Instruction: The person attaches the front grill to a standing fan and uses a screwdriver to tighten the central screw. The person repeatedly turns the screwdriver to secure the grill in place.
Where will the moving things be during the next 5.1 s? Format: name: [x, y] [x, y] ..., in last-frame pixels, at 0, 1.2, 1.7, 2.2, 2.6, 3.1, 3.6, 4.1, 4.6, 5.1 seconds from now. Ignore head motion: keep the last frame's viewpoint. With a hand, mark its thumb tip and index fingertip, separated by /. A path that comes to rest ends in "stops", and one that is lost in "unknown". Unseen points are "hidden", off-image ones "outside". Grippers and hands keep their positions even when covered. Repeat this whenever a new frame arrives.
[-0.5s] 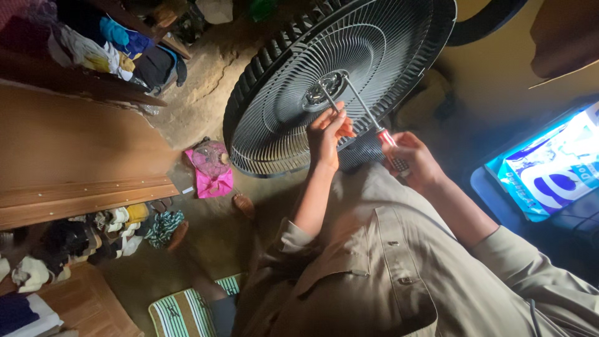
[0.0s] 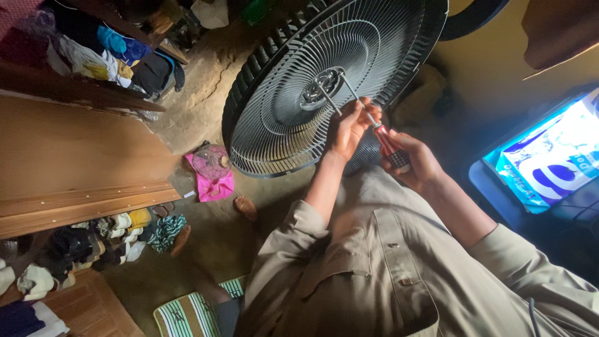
left hand: [357, 105]/[368, 101] [347, 89]/[354, 88] [339, 88]/[351, 79] [335, 102]/[328, 88] [328, 100]/[323, 89] [326, 98]/[322, 87] [324, 99]/[319, 86] [323, 101]/[318, 88] [325, 103]/[321, 90] [353, 111]/[365, 102]
right hand: [392, 134]/[384, 140] [383, 130]/[377, 134] [390, 125]/[384, 130] [390, 133]/[394, 122] [393, 131]/[399, 124] [384, 142]/[400, 129] [385, 143]/[399, 130] [379, 140]/[382, 135] [381, 139]/[379, 139] [393, 128]/[374, 135]

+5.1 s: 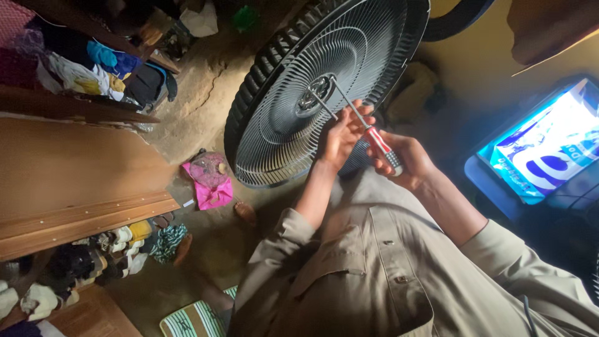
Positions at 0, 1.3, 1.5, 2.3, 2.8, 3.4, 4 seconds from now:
left hand: [345, 117]/[356, 106] [353, 108]/[359, 105] [354, 109]/[356, 104] [356, 114]/[356, 110] [358, 116]/[359, 109] [354, 119]/[361, 107] [352, 119]/[356, 115]
right hand: [384, 132]/[366, 139] [391, 139]/[386, 139] [389, 151]/[396, 139] [382, 154]/[387, 139] [384, 156]/[392, 139] [386, 153]/[396, 139] [379, 155]/[378, 133]

